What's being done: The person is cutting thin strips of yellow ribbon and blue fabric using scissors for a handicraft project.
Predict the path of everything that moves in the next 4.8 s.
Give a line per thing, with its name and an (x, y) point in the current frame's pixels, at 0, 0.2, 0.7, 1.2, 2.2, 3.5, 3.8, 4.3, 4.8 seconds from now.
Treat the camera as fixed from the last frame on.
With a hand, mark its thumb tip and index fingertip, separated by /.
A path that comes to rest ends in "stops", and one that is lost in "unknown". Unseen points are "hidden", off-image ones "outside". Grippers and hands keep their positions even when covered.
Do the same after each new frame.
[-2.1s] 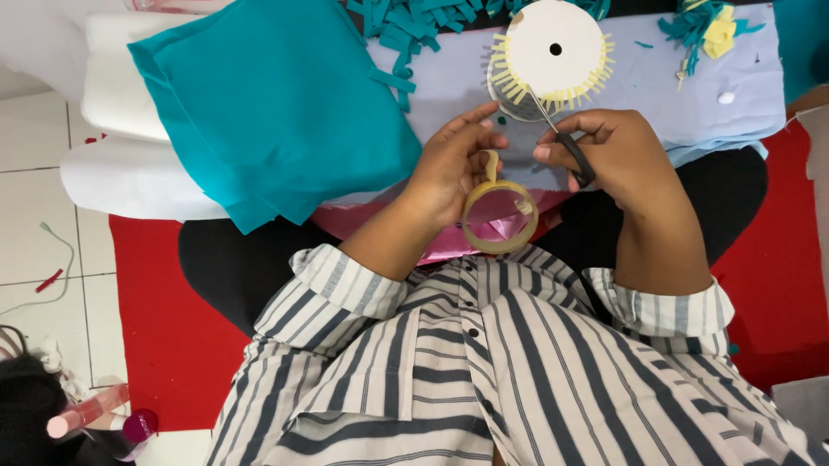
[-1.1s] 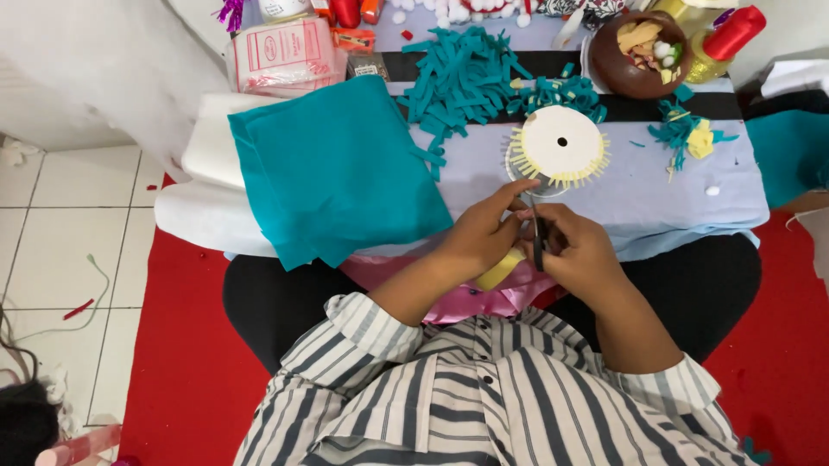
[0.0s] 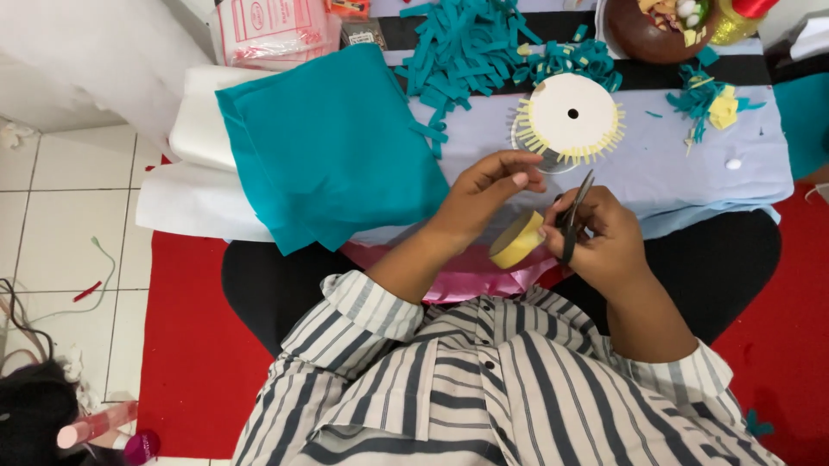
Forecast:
black-handled scissors: (573, 220) (588, 212) (627, 194) (618, 183) (572, 224) (571, 225) (570, 222) (566, 219) (562, 215)
roll of yellow tape: (517, 241) (524, 237) (535, 246) (532, 241) (488, 227) stops
left hand: (525, 178)/(539, 156) (543, 216)/(562, 175) (544, 249)/(583, 191) (543, 253)/(562, 161) (490, 231)/(514, 123) (502, 224)/(528, 139) (505, 215)/(530, 193) (502, 215)/(528, 184) (505, 216)/(531, 185)
right hand: (540, 228)/(559, 206) (554, 220)/(576, 196) (589, 212)/(619, 186) (578, 194)/(614, 170) (555, 260)/(554, 221) (549, 253)/(553, 218) (547, 249)/(554, 216) (543, 246)/(554, 210) (542, 245)/(553, 209)

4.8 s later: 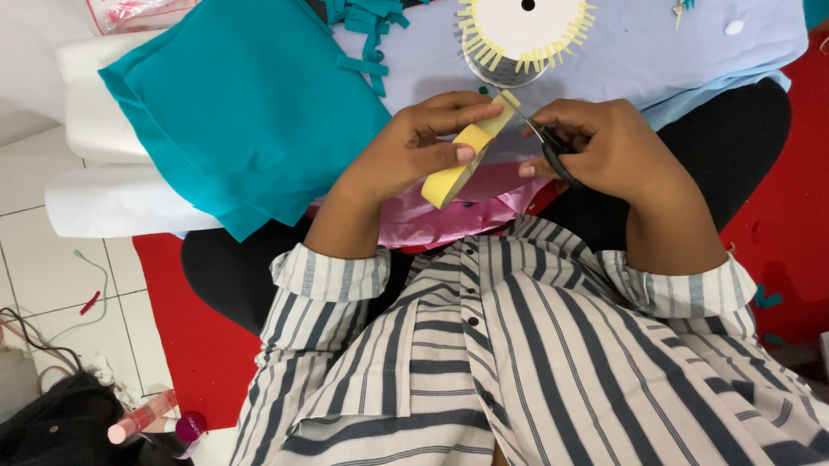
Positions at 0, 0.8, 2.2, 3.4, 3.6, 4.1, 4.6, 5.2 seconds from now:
black-handled scissors: (544, 140) (540, 132) (541, 129) (535, 128) (523, 136) (509, 148) (505, 150) (516, 139)
roll of yellow tape: (456, 167) (457, 167) (458, 168) (429, 110) (424, 99) (387, 104) stops
small yellow tape strip: hidden (513, 96) (509, 101) (503, 98) (491, 109) (472, 125) (469, 114) (481, 75)
small yellow tape strip: hidden hidden hidden hidden hidden (475, 134) (473, 134) (489, 123)
left hand: (474, 157)/(498, 112) (476, 157)/(498, 115) (476, 159)/(499, 115) (427, 118)/(455, 41) (447, 112)/(460, 54) (458, 124)/(475, 62) (462, 109)/(470, 54) (468, 126)/(479, 59)
right hand: (526, 180)/(534, 134) (526, 182)/(534, 134) (535, 168)/(535, 121) (533, 158)/(526, 113) (523, 160)/(517, 118) (532, 160)/(505, 125) (528, 162)/(501, 126) (533, 156)/(512, 116)

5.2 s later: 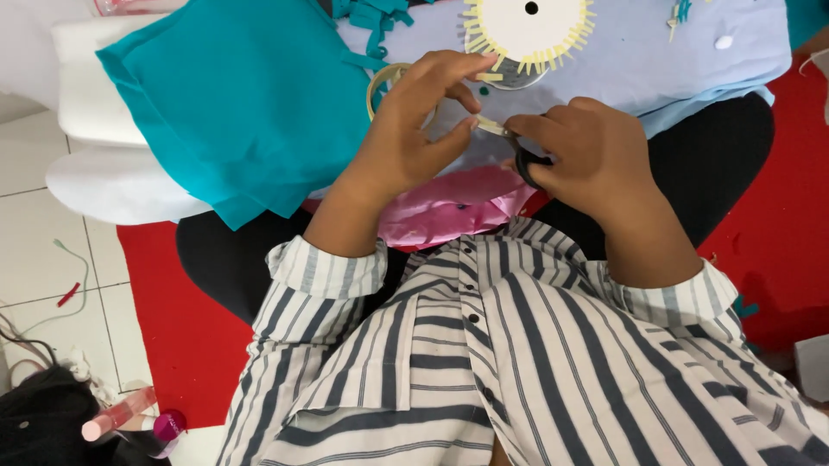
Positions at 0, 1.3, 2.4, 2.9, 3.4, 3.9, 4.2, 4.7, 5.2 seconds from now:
black-handled scissors: (517, 142) (570, 114) (569, 121) (565, 119) (590, 117) (589, 122) (576, 131) (599, 132) (558, 46)
small yellow tape strip: (490, 76) hidden hidden hidden (505, 105) (482, 95) (477, 79) (461, 77) (472, 84)
small yellow tape strip: (491, 126) (536, 143) (539, 162) (535, 151) (532, 141) (529, 132) (521, 139) (537, 135) (519, 104)
left hand: (473, 127)/(490, 61) (527, 174)/(550, 163) (531, 188)/(553, 178) (532, 190)/(553, 175) (499, 141)/(488, 85) (479, 107)/(446, 47) (464, 97)/(434, 43) (455, 133)/(431, 117) (459, 145)/(442, 118)
right hand: (533, 160)/(514, 120) (554, 131)/(546, 107) (553, 149)/(550, 121) (550, 151)/(547, 123) (546, 142)/(573, 107) (537, 142)/(577, 113) (526, 148)/(565, 122) (544, 140)/(591, 105) (521, 115)/(524, 66)

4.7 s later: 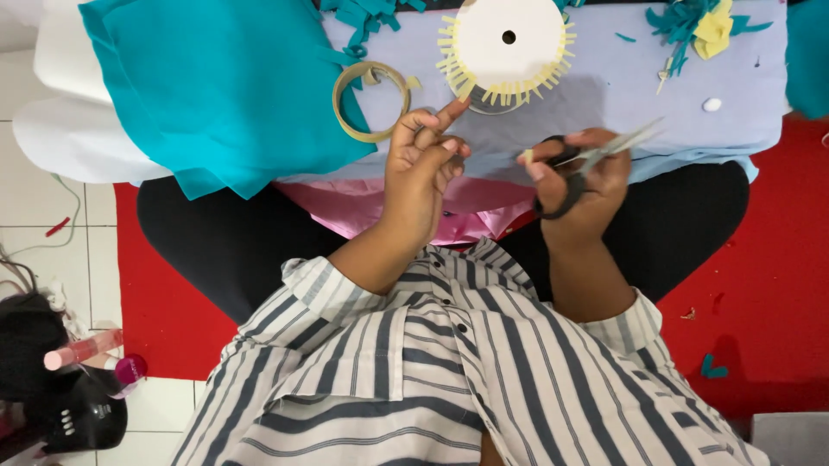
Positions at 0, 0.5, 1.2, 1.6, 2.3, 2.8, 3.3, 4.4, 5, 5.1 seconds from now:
black-handled scissors: (583, 163) (559, 76) (546, 94) (536, 98) (521, 106) (535, 99) (532, 100) (528, 108) (520, 123) (520, 122)
small yellow tape strip: (465, 91) (475, 100) (482, 103) (478, 98) (478, 101) (480, 100) (477, 96) hidden hidden hidden
small yellow tape strip: (527, 157) (516, 124) (507, 124) (501, 126) (492, 127) (500, 125) (497, 123) (484, 121) (473, 129) (472, 130)
left hand: (451, 142)/(432, 123) (453, 155)/(441, 126) (462, 153)/(448, 126) (459, 150)/(446, 124) (456, 148)/(443, 119) (457, 148)/(442, 119) (455, 145)/(444, 119) (448, 141)/(429, 109) (442, 132)/(439, 99) (441, 134)/(440, 101)
right hand: (532, 162)/(580, 138) (517, 133)/(526, 89) (510, 134)/(520, 103) (507, 136)/(513, 109) (498, 138)/(501, 107) (505, 135)/(512, 107) (502, 132)/(508, 105) (493, 132)/(502, 99) (460, 128)/(500, 97) (460, 129)/(499, 97)

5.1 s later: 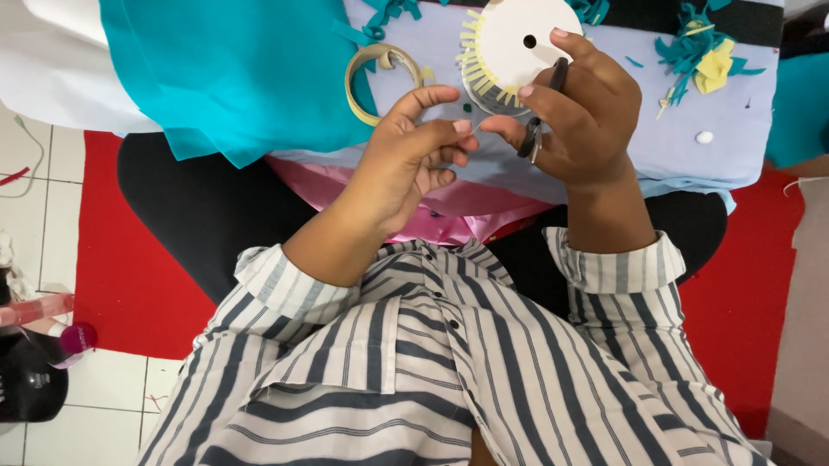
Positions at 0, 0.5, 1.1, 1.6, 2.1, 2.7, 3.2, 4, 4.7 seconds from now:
black-handled scissors: (539, 123) (550, 103) (603, 66) (595, 65) (584, 63) (556, 69) (554, 72) (523, 119) (493, 122)
roll of yellow tape: (383, 85) (383, 85) (383, 85) (383, 85) (383, 85) (383, 85) (383, 85) (395, 78) (416, 90)
small yellow tape strip: (486, 126) (476, 131) (493, 104) hidden hidden hidden hidden hidden hidden
left hand: (459, 126)/(458, 92) (466, 133)/(455, 79) (480, 120)/(473, 56) (485, 104)/(499, 28) (482, 97)/(499, 24) (486, 96)/(496, 26) (452, 101)/(457, 42) (413, 127)/(385, 16) (426, 131)/outside
right hand: (478, 122)/(522, 95) (484, 122)/(540, 67) (562, 121)/(578, 44) (547, 128)/(563, 51) (538, 127)/(552, 49) (504, 118)/(528, 50) (507, 118)/(528, 48) (482, 129)/(504, 92) (463, 157)/(487, 110)

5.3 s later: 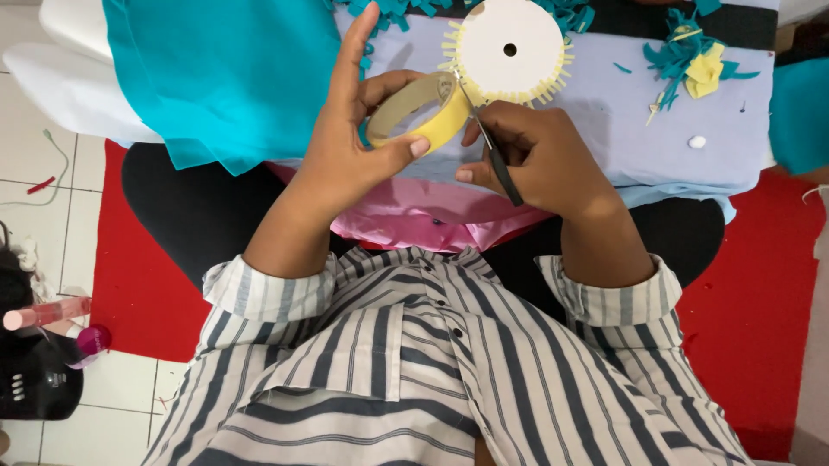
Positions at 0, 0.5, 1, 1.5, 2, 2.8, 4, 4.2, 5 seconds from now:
black-handled scissors: (487, 140) (480, 134) (476, 134) (475, 131) (473, 127) (475, 127) (530, 86) (542, 86) (649, 24)
roll of yellow tape: (418, 116) (413, 112) (411, 115) (411, 114) (408, 113) (379, 73) (378, 61) (378, 61) (412, 78)
small yellow tape strip: hidden hidden hidden hidden hidden (453, 106) (469, 113) (479, 113) (597, 60)
left hand: (419, 151)/(370, 14) (420, 148)/(361, 16) (414, 147)/(360, 18) (411, 147)/(358, 20) (410, 145)/(355, 21) (402, 90)/(391, 22) (463, 115)/(444, 57) (458, 114)/(442, 54) (451, 94)/(450, 50)
right hand: (463, 183)/(471, 146) (455, 173)/(471, 136) (450, 172)/(462, 144) (450, 170)/(464, 139) (448, 165)/(463, 137) (466, 157)/(476, 113) (476, 120)/(502, 84) (488, 116)/(519, 86) (602, 50)/outside

